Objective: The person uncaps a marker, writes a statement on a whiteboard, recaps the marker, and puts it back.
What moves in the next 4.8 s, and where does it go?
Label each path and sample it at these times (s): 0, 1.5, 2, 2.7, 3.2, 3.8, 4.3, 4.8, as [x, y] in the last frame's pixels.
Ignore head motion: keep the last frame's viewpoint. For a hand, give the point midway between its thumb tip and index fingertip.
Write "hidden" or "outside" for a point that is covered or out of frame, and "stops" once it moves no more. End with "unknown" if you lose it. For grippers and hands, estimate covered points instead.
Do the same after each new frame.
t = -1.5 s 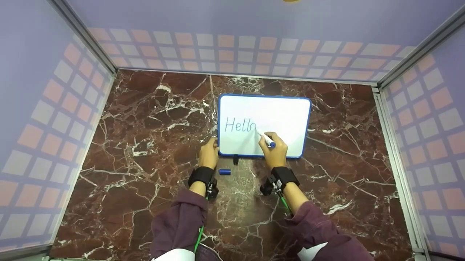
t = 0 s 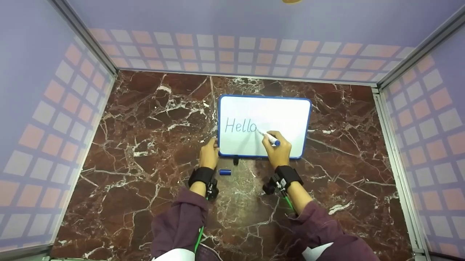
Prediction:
right hand: [264, 132] [269, 130] [268, 130] [268, 134] [270, 131] [271, 134] [273, 133] [274, 131]

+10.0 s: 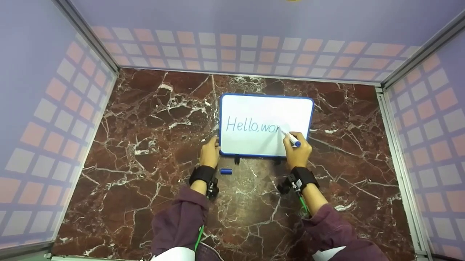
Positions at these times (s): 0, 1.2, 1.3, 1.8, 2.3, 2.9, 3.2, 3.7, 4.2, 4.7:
white marker with blue end: [291, 138] [296, 133] [296, 134] [296, 137] [295, 141] [300, 141] [303, 140] [300, 138] [299, 142] [303, 139]
right hand: [286, 132] [292, 127] [292, 127] [291, 131] [290, 135] [296, 134] [298, 133] [296, 132] [294, 136] [298, 133]

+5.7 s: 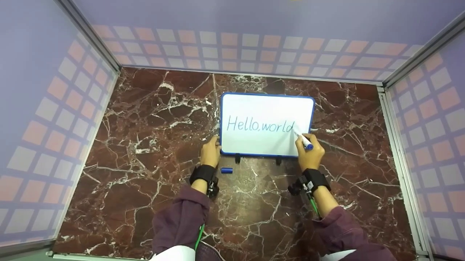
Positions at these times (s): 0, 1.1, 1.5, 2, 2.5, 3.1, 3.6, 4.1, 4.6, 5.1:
white marker with blue end: [304, 139] [312, 136] [311, 135] [311, 136] [309, 140] [309, 142] [309, 143] [317, 137] [311, 136] [301, 141]
left hand: [218, 139] [218, 139] [218, 139] [218, 139] [218, 139] [218, 139] [218, 139] [216, 137] [216, 140] [226, 165]
right hand: [299, 133] [308, 129] [307, 128] [307, 129] [306, 134] [305, 136] [307, 135] [312, 129] [308, 132] [301, 142]

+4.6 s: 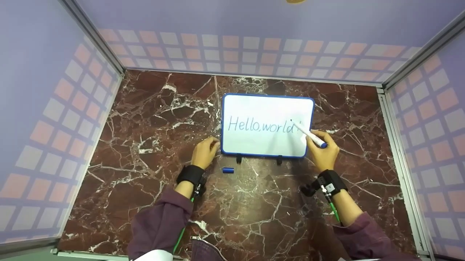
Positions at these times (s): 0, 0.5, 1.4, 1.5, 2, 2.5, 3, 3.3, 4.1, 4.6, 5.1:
white marker with blue end: [311, 136] [300, 141] [293, 148] [292, 149] [285, 153] [283, 156] [281, 155] [281, 154] [279, 154] [277, 154] [313, 133]
blue marker cap: [228, 170] [229, 171] [239, 150] [240, 148] [249, 150] [254, 153] [258, 153] [258, 152] [256, 152] [257, 149] [302, 116]
left hand: [217, 140] [228, 164] [238, 148] [240, 146] [249, 148] [255, 151] [259, 150] [259, 149] [258, 150] [258, 145] [219, 124]
right hand: [307, 131] [301, 141] [293, 146] [291, 147] [286, 152] [282, 154] [279, 153] [279, 152] [277, 152] [278, 153] [310, 136]

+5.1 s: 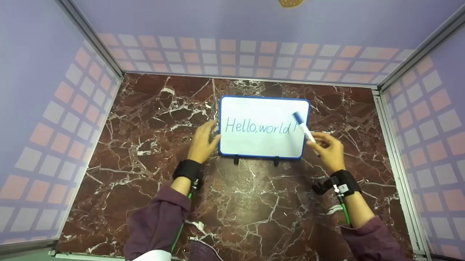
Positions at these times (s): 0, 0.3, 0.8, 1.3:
white marker with blue end: [308, 133] [321, 136] [320, 156] [315, 166]
blue marker cap: [298, 117] [318, 119] [320, 142] [317, 153]
left hand: [217, 125] [202, 126] [192, 132] unknown
right hand: [305, 136] [319, 137] [318, 157] [313, 167]

